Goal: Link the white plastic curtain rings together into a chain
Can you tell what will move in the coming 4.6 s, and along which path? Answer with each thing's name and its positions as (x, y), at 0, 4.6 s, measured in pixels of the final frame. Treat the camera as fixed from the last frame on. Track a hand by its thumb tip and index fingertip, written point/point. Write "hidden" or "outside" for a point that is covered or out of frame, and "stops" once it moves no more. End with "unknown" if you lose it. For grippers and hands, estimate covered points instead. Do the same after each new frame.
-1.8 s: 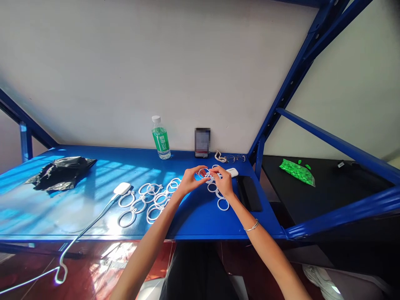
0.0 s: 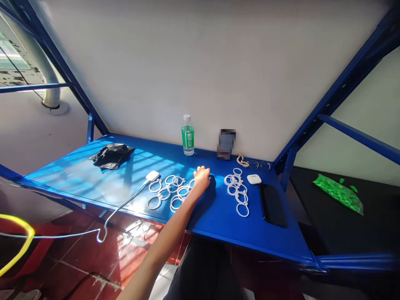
left hand: (206, 175)/(209, 176) (217, 164)/(216, 175)

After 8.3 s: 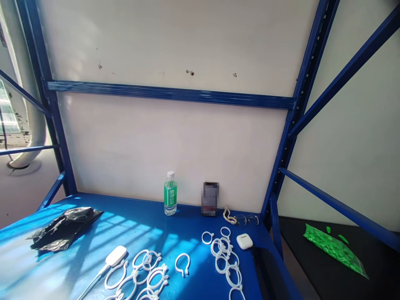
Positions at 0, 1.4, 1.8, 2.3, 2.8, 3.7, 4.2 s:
white plastic curtain ring: (182, 264) (206, 244) (206, 238) (205, 238) (207, 242) (207, 246) (216, 235)

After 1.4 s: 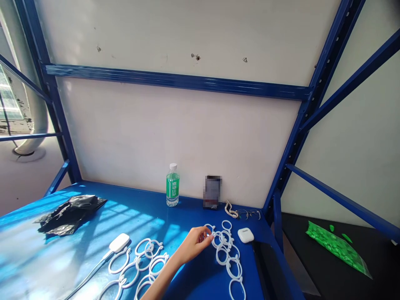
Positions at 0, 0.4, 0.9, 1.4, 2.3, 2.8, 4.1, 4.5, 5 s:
white plastic curtain ring: (208, 237) (208, 230) (207, 231) (209, 235) (209, 239) (219, 229) (219, 229) hidden hidden
white plastic curtain ring: hidden hidden hidden hidden hidden hidden (197, 230) (213, 234) (215, 234)
white plastic curtain ring: (118, 262) (118, 262) (118, 262) (118, 262) (118, 262) hidden (162, 244) stops
left hand: (215, 235)/(213, 239) (209, 218)/(208, 235) (206, 217)/(204, 241) (216, 243)/(215, 225) (218, 246)/(214, 237) (152, 259)/(150, 235) (200, 232)/(196, 235) (215, 224)/(209, 242) (223, 236)/(220, 224)

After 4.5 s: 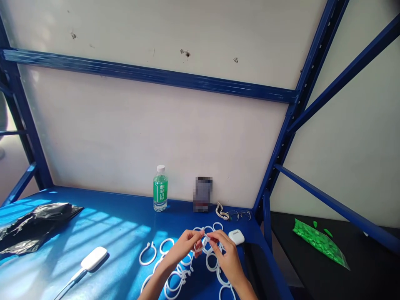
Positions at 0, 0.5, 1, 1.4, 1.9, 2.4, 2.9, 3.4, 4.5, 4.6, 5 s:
white charger with cable: (94, 258) (94, 258) (94, 258) (94, 258) (94, 258) (119, 225) (135, 204) stops
white plastic curtain ring: hidden hidden hidden hidden hidden hidden hidden (188, 247) (201, 245) stops
left hand: (205, 228)/(198, 248) (213, 241)/(210, 228) (209, 247)/(207, 232) (210, 250)/(206, 237) (203, 244)/(201, 223) unknown
right hand: (211, 239)/(205, 236) (214, 237)/(211, 239) (212, 239)/(208, 239) (213, 241)/(209, 244) (215, 235)/(213, 238) (216, 233)/(215, 235) (222, 230)/(220, 227) (212, 240)/(205, 243) (210, 241)/(208, 243) (210, 242)/(207, 241) (208, 244)/(204, 242)

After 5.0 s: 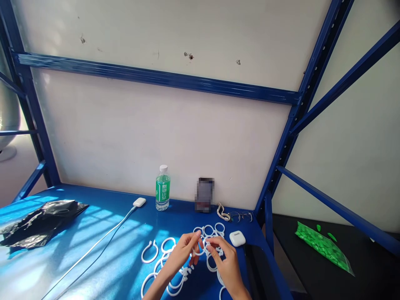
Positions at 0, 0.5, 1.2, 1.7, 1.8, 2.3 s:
white plastic curtain ring: (200, 246) (201, 243) (203, 242) (212, 240) (212, 240) hidden
white plastic curtain ring: (168, 246) (168, 246) (168, 246) (171, 243) (173, 242) (185, 229)
left hand: (202, 230)/(203, 248) (209, 248)/(205, 240) (210, 246)/(209, 236) (180, 231)/(178, 236) (178, 237)/(174, 242) (186, 228)/(185, 235)
right hand: (208, 244)/(204, 242) (210, 241)/(208, 238) (212, 239)/(211, 242) (220, 235)/(218, 236) (221, 235)/(218, 236) (218, 236)/(213, 237)

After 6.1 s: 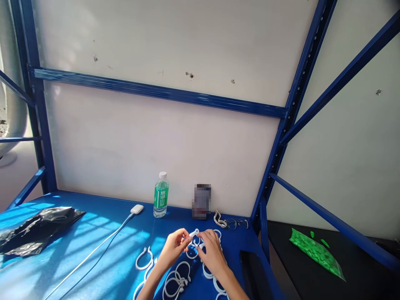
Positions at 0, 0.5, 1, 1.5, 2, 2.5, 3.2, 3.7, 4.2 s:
white plastic curtain ring: (193, 234) (191, 234) (195, 239) (200, 247) (200, 248) (213, 245) hidden hidden hidden
white plastic curtain ring: (192, 251) (192, 251) (192, 251) (192, 251) (192, 251) (192, 252) (203, 245) (202, 244) (201, 249)
left hand: (194, 236)/(188, 242) (194, 235)/(188, 243) (196, 236)/(195, 244) (206, 254)/(203, 241) (205, 253)/(204, 240) (194, 255)/(193, 252) (196, 235)/(195, 248) (200, 241)/(201, 237) (198, 234)/(197, 253)
right hand: (201, 245)/(197, 238) (224, 229)/(219, 226) (207, 248)/(203, 233) (207, 245)/(206, 248) (209, 244)/(207, 250) (219, 238)/(218, 243) (212, 247)/(209, 236) (210, 244)/(207, 246) (205, 250)/(204, 245)

